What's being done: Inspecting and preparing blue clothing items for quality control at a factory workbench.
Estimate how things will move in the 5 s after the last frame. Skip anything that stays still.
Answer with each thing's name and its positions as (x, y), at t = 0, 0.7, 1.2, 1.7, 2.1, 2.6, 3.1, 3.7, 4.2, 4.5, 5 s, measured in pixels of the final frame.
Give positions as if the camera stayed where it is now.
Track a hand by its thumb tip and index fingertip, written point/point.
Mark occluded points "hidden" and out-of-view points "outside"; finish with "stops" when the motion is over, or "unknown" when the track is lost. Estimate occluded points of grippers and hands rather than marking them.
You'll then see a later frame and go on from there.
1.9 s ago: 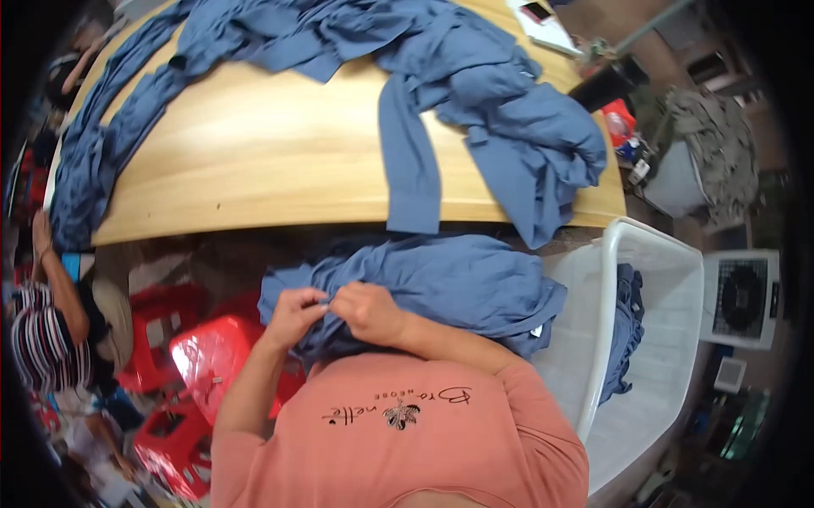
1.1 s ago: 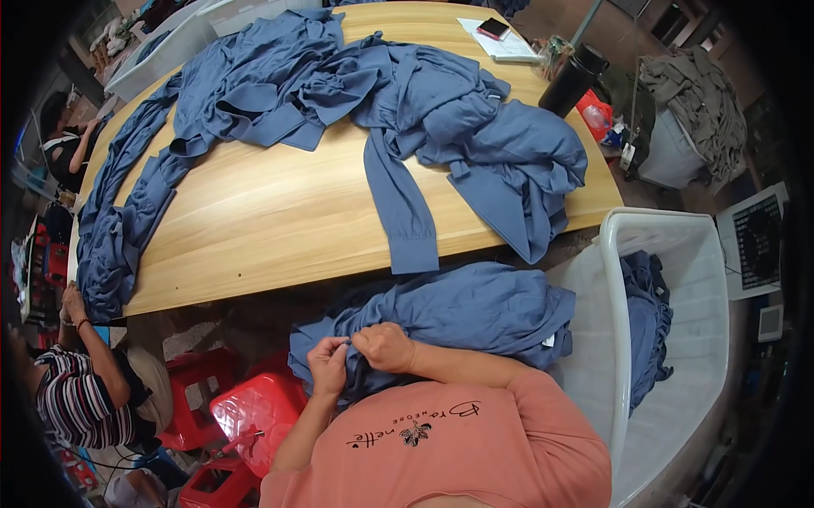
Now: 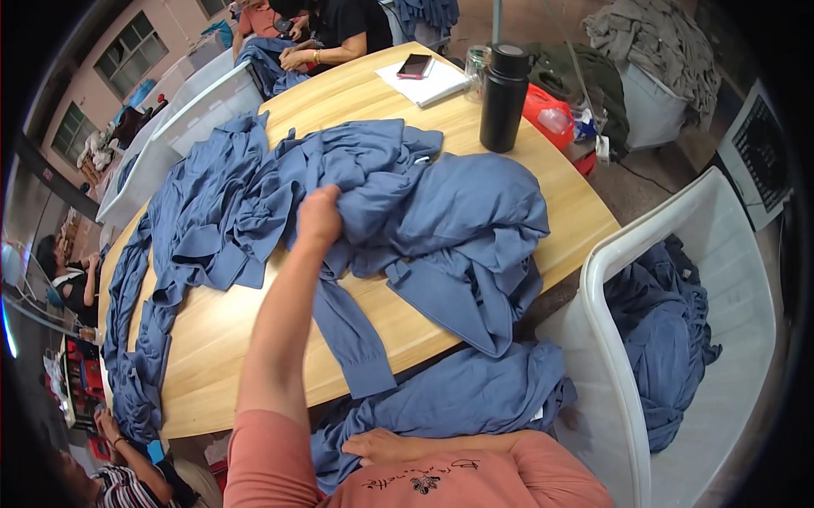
stack of blue shirts: (445, 400) (462, 403) (462, 403) (462, 403) hidden hidden hidden hidden hidden hidden hidden
blue button-up shirt: (366, 184) (324, 338) (456, 366) (465, 384) (446, 408) (447, 420) (443, 409) (419, 413) (408, 419) (415, 421) (421, 419)
blue button-up shirt: hidden (306, 250) (309, 312) stops
left hand: (327, 204)/(336, 190) (228, 367)/(230, 357) (463, 502)/(472, 490) (358, 437)/(351, 395) (319, 452)/(321, 429) (283, 452)/(286, 443) (276, 458)/(276, 455) (315, 476)/(302, 467) (372, 499)/(375, 490) (353, 489)/(361, 486) (358, 453)/(359, 446)
right hand: (365, 462)/(348, 451) (354, 413)/(352, 403) (367, 414)/(365, 402) (408, 380)/(410, 364) (449, 345)/(450, 323) (554, 389)/(565, 354) (498, 501)/(485, 484) (385, 463)/(369, 459) (382, 468)/(370, 464) (383, 481)/(363, 476) (392, 478)/(379, 474)

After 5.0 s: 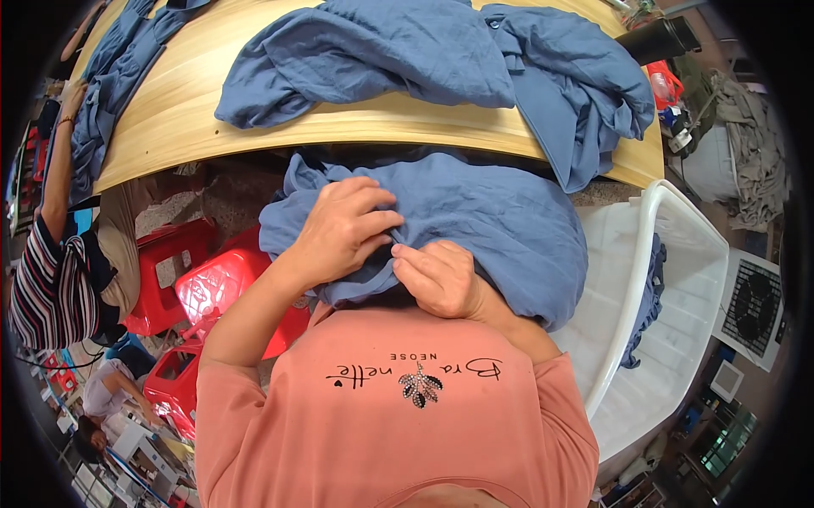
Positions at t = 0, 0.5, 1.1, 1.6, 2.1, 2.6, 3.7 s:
left hand: (378, 225)/(389, 214) (373, 226)/(376, 219) (371, 247)/(372, 239) (376, 242)/(380, 237) (388, 230)/(387, 232) (392, 234)/(394, 238) (383, 241)/(386, 234)
right hand: (409, 275)/(402, 262) (407, 270)/(402, 262) (414, 264)/(407, 257) (409, 256)/(402, 249) (405, 255)/(397, 247) (412, 245)/(407, 236) (406, 243)/(403, 236)

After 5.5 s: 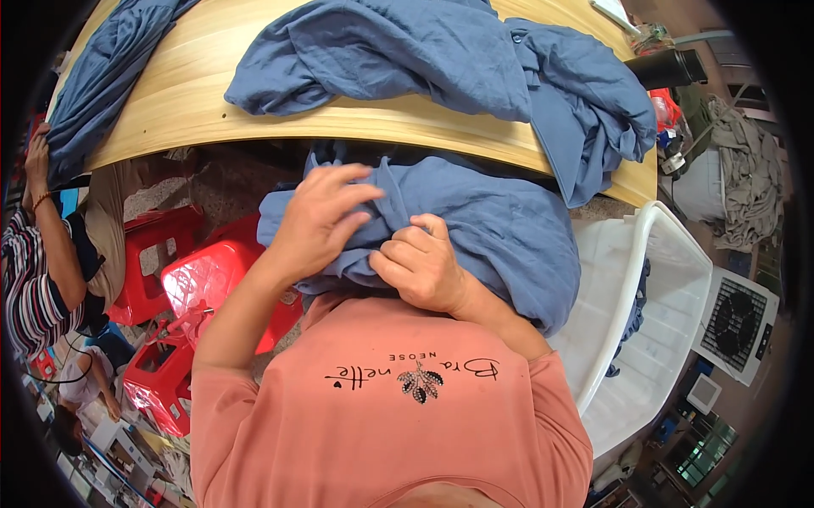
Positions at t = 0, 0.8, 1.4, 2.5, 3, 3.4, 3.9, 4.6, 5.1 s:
left hand: (373, 222)/(366, 204) (373, 213)/(372, 201) (383, 229)/(385, 227) (388, 230)/(390, 223) (380, 226)/(383, 218) (380, 221)/(387, 214) (353, 249)/(354, 230) (364, 236)/(368, 221) (366, 213)/(371, 197)
right hand: (389, 262)/(382, 256) (422, 231)/(417, 225) (403, 258)/(398, 253) (403, 228)/(400, 224) (397, 228)/(400, 214) (398, 223)/(407, 226) (414, 209)/(421, 211) (420, 251)/(416, 247) (426, 231)/(424, 214)

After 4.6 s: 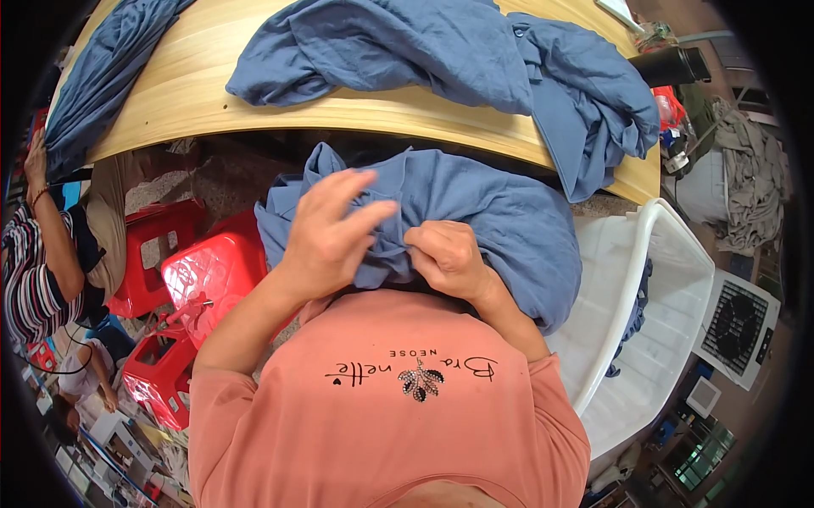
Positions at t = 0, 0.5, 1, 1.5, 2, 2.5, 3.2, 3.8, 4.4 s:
left hand: (362, 227)/(365, 212) (364, 205)/(369, 189) (361, 223)/(344, 218) (354, 223)/(340, 214) (355, 233)/(343, 235) (390, 192)/(396, 189) (370, 211)/(371, 204) (378, 220)/(381, 223) (366, 226)/(371, 219)
right hand: (418, 244)/(414, 239) (425, 223)/(422, 206) (380, 250)/(384, 233) (373, 252)/(388, 224) (381, 249)/(388, 235) (390, 259)/(378, 247) (396, 243)/(388, 234) (387, 238)/(385, 233) (387, 227)/(379, 221)

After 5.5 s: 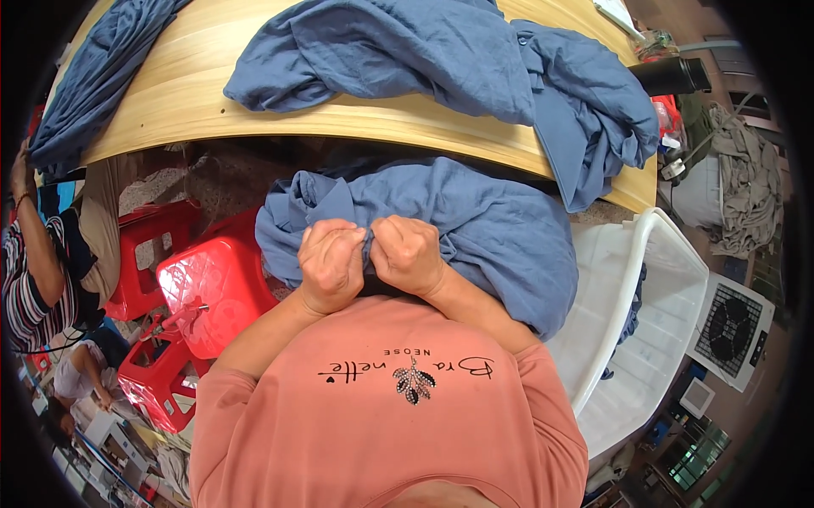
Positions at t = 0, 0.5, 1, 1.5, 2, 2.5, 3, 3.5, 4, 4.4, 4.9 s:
blue button-up shirt: (430, 222) (452, 240) (461, 241) (658, 220) (627, 333) stops
blue button-up shirt: (382, 52) (382, 52) (382, 52) (382, 52) (382, 52) (382, 52) (401, 57) (434, 135) (451, 153) (418, 154) (477, 200)
left hand: (354, 238)/(359, 233) (368, 209)/(381, 159) (376, 221)/(373, 218) (687, 366)/(692, 335) (644, 377)/(662, 359) (490, 196)/(512, 157) (306, 68)/(284, 54) (405, 242)/(409, 237) (409, 97)/(406, 86) (362, 93)/(356, 81) (414, 168)/(416, 163)
right hand: (381, 235)/(385, 237) (446, 311)/(452, 310) (495, 296)/(476, 286) (564, 446)/(612, 434) (499, 319)/(512, 308) (456, 288)/(468, 270) (432, 156)/(462, 110) (525, 165)/(516, 142) (535, 223)/(530, 207) (501, 212)/(497, 201) (586, 255)/(572, 231)

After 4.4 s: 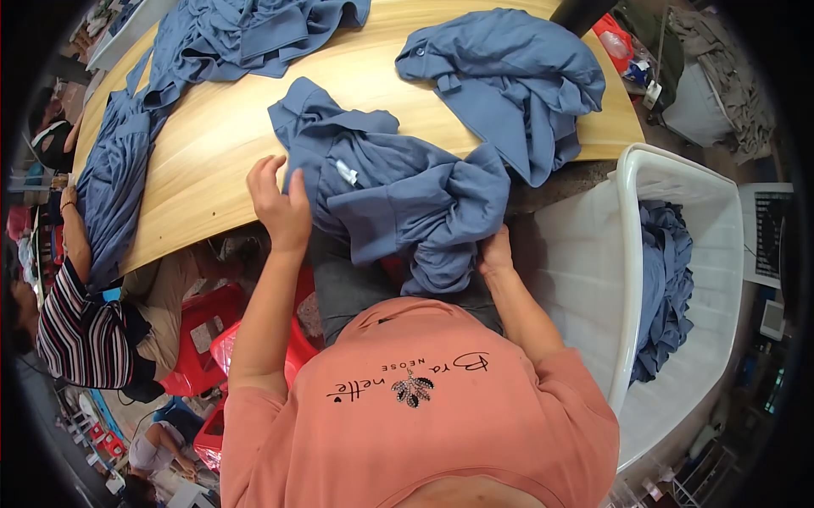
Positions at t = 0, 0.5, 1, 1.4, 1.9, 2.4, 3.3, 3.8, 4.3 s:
blue button-up shirt: (394, 190) (449, 216) (364, 273) (391, 251) (384, 272) (399, 258) (408, 240) stops
left hand: (297, 171)/(287, 165) (344, 219)/(345, 214) (215, 271)/(220, 269) (329, 304)/(319, 278) (312, 292)/(312, 297) (317, 291)/(310, 294) (382, 270)/(384, 266) (385, 265)/(385, 265) (385, 273)/(388, 270)
right hand: (478, 217)/(470, 208) (573, 226)/(554, 207) (470, 242)/(476, 212) (455, 276)/(442, 258) (445, 233)/(448, 231) (381, 282)/(376, 274) (388, 279)/(386, 278) stops

